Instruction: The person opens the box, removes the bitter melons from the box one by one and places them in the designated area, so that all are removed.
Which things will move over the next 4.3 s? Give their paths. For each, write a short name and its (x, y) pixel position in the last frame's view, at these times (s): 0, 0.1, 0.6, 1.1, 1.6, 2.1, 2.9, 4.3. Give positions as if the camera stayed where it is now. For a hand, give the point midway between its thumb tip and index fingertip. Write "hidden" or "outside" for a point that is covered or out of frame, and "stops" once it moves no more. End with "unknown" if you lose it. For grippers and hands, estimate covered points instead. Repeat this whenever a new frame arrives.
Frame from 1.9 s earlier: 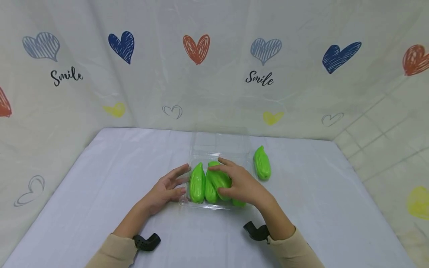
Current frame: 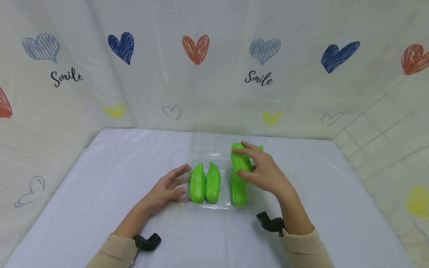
green bitter melon: (241, 162) (244, 161) (253, 157) (259, 155) (265, 154) (268, 154) (274, 154) (279, 156)
right hand: (242, 162) (244, 161) (254, 157) (260, 153) (265, 152) (269, 150) (275, 149) (282, 150)

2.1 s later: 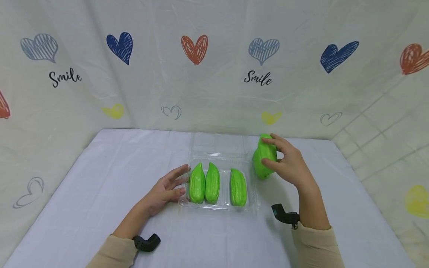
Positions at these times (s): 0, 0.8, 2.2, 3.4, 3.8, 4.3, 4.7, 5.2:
green bitter melon: (267, 154) (273, 154) (278, 156) (278, 160) (278, 161) stops
right hand: (269, 150) (275, 149) (281, 150) (280, 155) (280, 157) (280, 158) (279, 158) (281, 153)

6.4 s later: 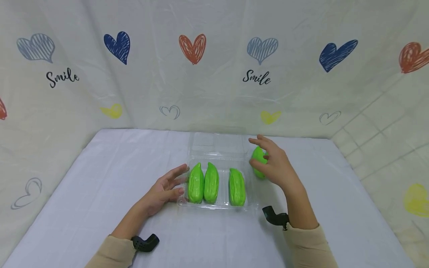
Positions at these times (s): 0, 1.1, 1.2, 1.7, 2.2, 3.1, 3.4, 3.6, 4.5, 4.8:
right hand: (257, 150) (237, 160) (235, 161) (232, 164) (232, 169) (230, 177) (228, 180) (226, 183) (227, 182) (229, 180)

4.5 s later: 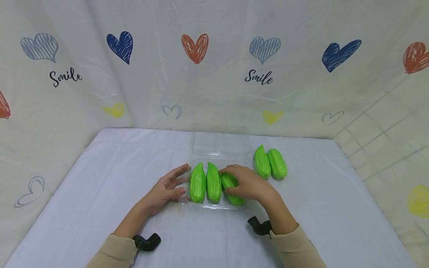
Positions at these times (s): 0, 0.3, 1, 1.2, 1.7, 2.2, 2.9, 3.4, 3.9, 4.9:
green bitter melon: (233, 188) (234, 187) (237, 183) (238, 181) (243, 176) (247, 173) (251, 171) (255, 168) (260, 165) (272, 161)
right hand: (229, 182) (231, 180) (234, 175) (236, 174) (240, 169) (245, 166) (249, 163) (254, 161) (258, 159) (272, 152)

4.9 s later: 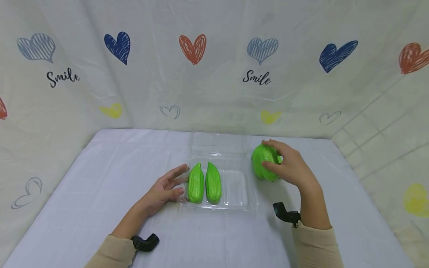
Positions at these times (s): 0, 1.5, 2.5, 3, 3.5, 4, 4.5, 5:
green bitter melon: (269, 162) (287, 156) (292, 155) (294, 156) (293, 159) (292, 161) stops
right hand: (269, 152) (289, 147) (295, 146) (297, 147) (297, 150) (295, 153) stops

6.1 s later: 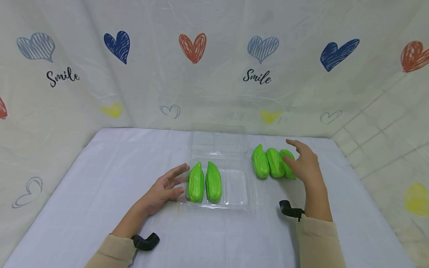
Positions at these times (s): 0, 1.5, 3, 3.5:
right hand: (292, 148) (250, 150) (220, 170) (215, 175)

